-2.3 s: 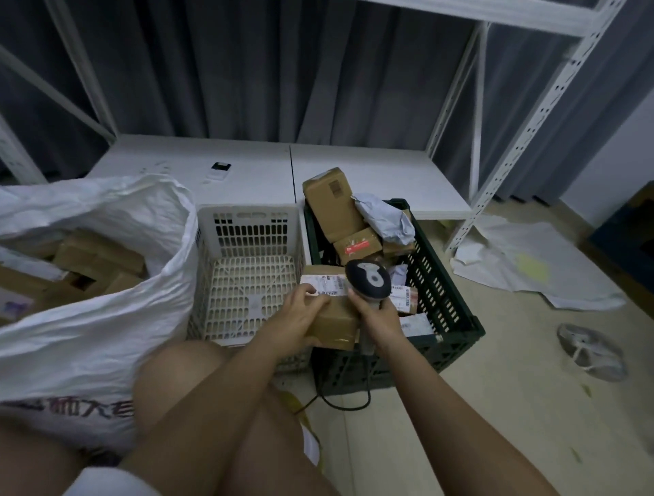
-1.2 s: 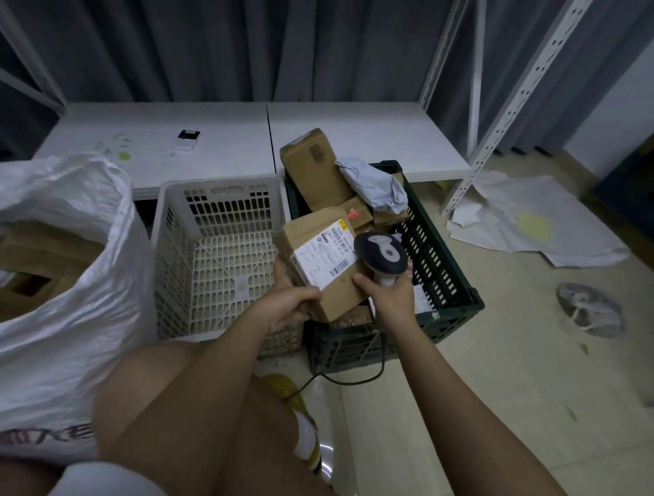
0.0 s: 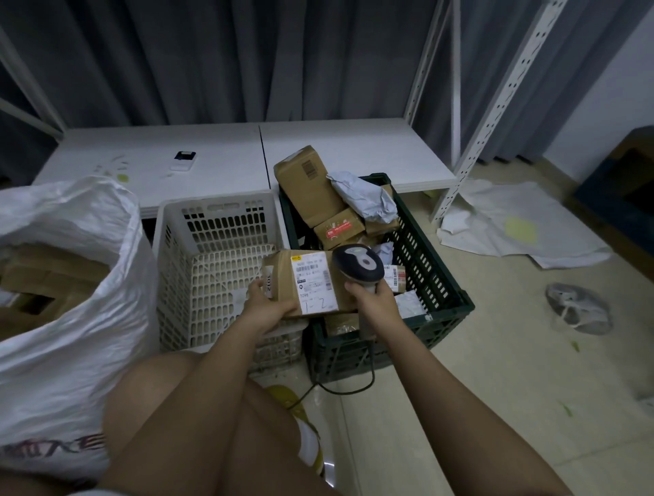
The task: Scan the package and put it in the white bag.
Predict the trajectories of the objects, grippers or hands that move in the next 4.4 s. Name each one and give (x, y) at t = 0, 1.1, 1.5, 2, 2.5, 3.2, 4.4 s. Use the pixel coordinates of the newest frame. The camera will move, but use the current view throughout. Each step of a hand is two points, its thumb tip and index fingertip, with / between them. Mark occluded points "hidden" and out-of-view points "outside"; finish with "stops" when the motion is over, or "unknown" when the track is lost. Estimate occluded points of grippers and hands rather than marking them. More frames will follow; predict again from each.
handheld barcode scanner: (360, 270) (359, 285) (362, 270) (212, 147) (90, 193) (69, 190) (410, 192)
cardboard box with yellow-marked label and 3012 sticker: (310, 281) (299, 253) (300, 245) (68, 86) outside (38, 286) hidden
large white woven bag: (72, 322) (72, 322) (72, 322) (72, 322) (94, 325) (72, 345) (78, 327)
left hand: (297, 301)/(262, 278) (285, 289)/(249, 264) (288, 280)/(246, 254) outside outside outside (333, 204)/(331, 200)
right hand: (348, 283)/(357, 269) (337, 311)/(347, 302) (336, 300)/(345, 292) (160, 169)/(185, 168) (89, 241)/(111, 213) (44, 227)/(67, 212) (386, 204)/(401, 206)

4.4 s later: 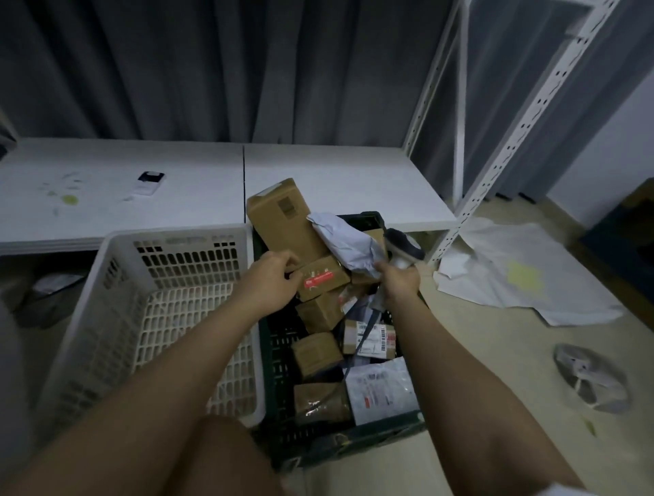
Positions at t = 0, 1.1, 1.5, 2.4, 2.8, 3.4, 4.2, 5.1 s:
handheld barcode scanner: (403, 250) (392, 290) (369, 281) (315, 302) (372, 287) (374, 284) (326, 325) (318, 283)
pale gray plastic mailer: (345, 242) (295, 292) (297, 328) (279, 372) (322, 310) (302, 318) (266, 302) (202, 244)
left hand: (302, 268)/(302, 259) (290, 304)/(283, 287) (291, 335)/(294, 328) (267, 331)/(244, 306) (282, 331)/(253, 297) (286, 340)/(290, 310) (253, 314)/(236, 309) (181, 280)/(149, 267)
right hand: (372, 263)/(391, 264) (356, 304)/(370, 294) (325, 305)/(339, 293) (294, 338)/(302, 327) (326, 301)/(328, 289) (332, 304)/(330, 290) (297, 357)/(312, 357) (273, 305)/(285, 318)

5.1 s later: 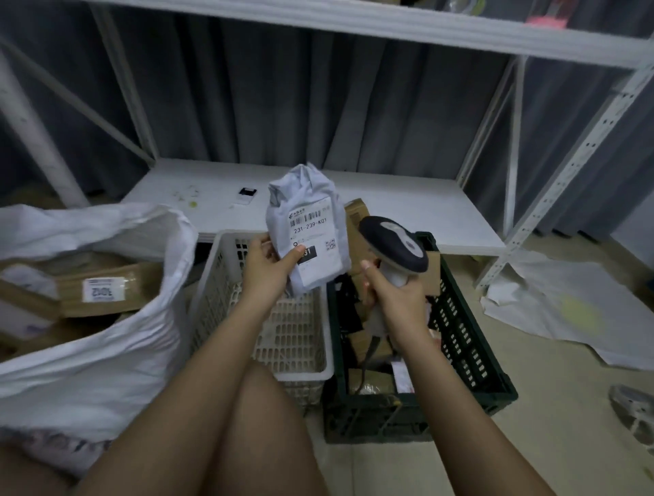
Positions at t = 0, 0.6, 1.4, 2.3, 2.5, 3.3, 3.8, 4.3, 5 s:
handheld barcode scanner: (393, 253) (221, 202) (480, 299) (401, 234) (386, 211) (406, 258) (403, 320) (390, 336) (382, 345)
pale gray plastic mailer: (308, 229) outside hidden hidden hidden hidden hidden hidden hidden
large flat cardboard box with handwritten label: (356, 227) (356, 227) (356, 227) (357, 226) (349, 224) (353, 262) (341, 322) (330, 337) (323, 326)
left hand: (301, 247)/(280, 238) outside (360, 283)/(358, 274) (348, 234)/(333, 226) (332, 218)/(309, 209) (329, 245)/(330, 259) (320, 325)/(303, 315) (318, 355)/(290, 316) (312, 350)/(289, 315)
right hand: (363, 264)/(369, 274) (183, 216)/(204, 228) (449, 308)/(459, 321) (384, 238)/(388, 244) (368, 213)/(373, 219) (389, 254)/(405, 255) (372, 329)/(394, 318) (369, 350)/(382, 336) (351, 359)/(363, 366)

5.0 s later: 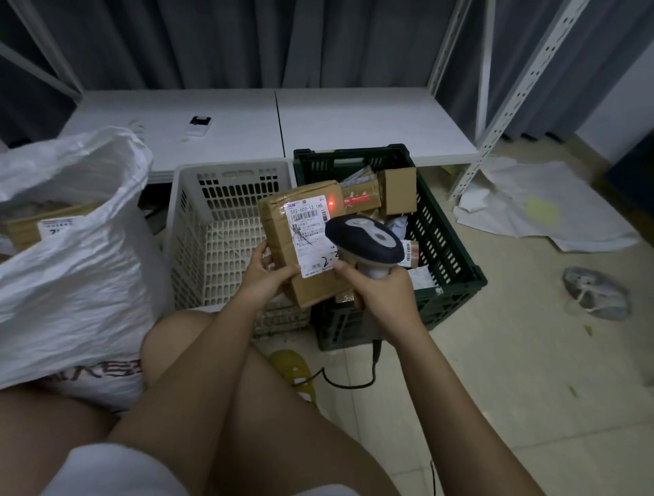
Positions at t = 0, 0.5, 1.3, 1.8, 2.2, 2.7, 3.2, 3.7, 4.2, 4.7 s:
handheld barcode scanner: (366, 246) (364, 253) (359, 172) (125, 100) (166, 131) (397, 206) (430, 232) (408, 233) (396, 192) (387, 178)
large flat cardboard box with handwritten label: (307, 242) (309, 243) (241, 162) outside outside hidden hidden hidden hidden hidden
small cardboard box with red stripe: (359, 197) (359, 197) (359, 197) (359, 197) (359, 197) (359, 197) (359, 197) (359, 197) (357, 194) (350, 179)
left hand: (298, 268)/(271, 239) (300, 269)/(272, 240) (247, 205)/(192, 174) outside outside (320, 212)/(318, 201) (359, 253)/(359, 247) (366, 223)/(359, 210) (341, 180)/(335, 200) (340, 182)/(321, 178)
right hand: (337, 263)/(349, 270) (340, 272)/(355, 275) (324, 183)/(333, 203) (88, 123)/(129, 124) (137, 152)/(166, 159) (381, 212)/(381, 214) (415, 232)/(419, 238) (396, 232)/(401, 244) (385, 192)/(388, 202) (377, 177)/(381, 181)

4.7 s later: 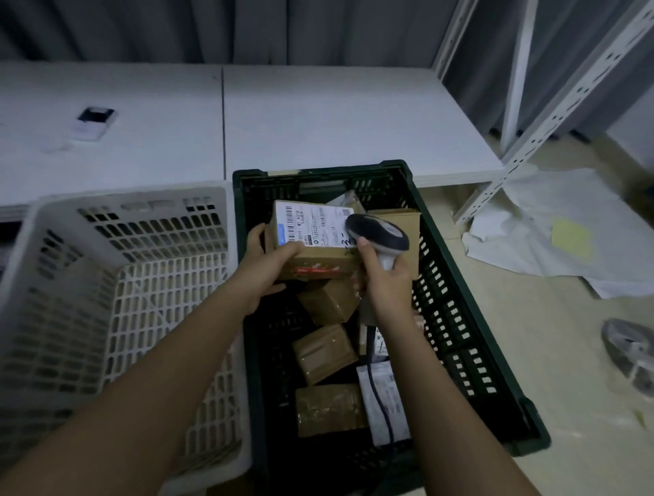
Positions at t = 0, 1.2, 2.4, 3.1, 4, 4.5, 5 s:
handheld barcode scanner: (379, 239) (284, 396) outside outside hidden hidden hidden
small cardboard box with red stripe: (314, 240) (226, 433) (221, 357) (219, 355) hidden outside outside
left hand: (298, 241)/(269, 225) (162, 430)/(129, 405) (195, 434)/(156, 354) (188, 438)/(150, 360) unknown
right hand: (361, 238)/(368, 242) (247, 416)/(282, 383) outside outside unknown

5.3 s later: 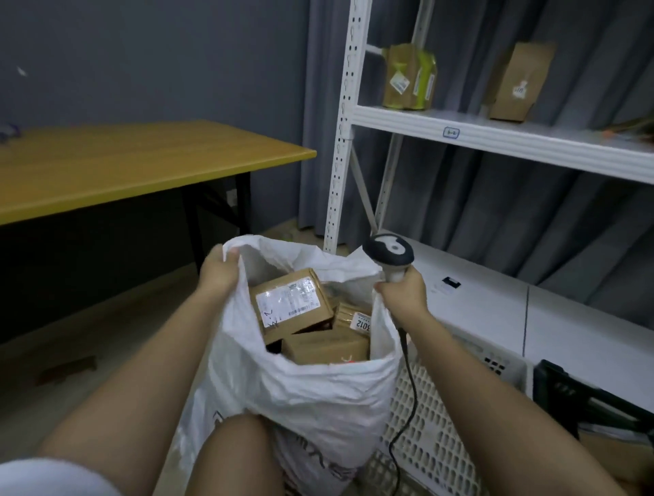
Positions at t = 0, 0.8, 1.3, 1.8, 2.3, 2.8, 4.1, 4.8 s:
handheld barcode scanner: (389, 256) (373, 189) (394, 193) (377, 247) (376, 236) (395, 206) outside outside
large white woven bag: (301, 363) (281, 328) (276, 351) (298, 360) (285, 345) (288, 329) (427, 418) hidden
left hand: (233, 247)/(236, 253) (174, 197)/(173, 202) (120, 212)/(138, 225) (210, 255)/(207, 203) (236, 239)/(242, 232) (190, 153)/(197, 159) outside outside
right hand: (379, 285)/(387, 270) (353, 217)/(364, 209) (371, 228)/(386, 210) (365, 280)/(374, 264) (361, 263)/(372, 247) (377, 229)/(389, 223) outside outside

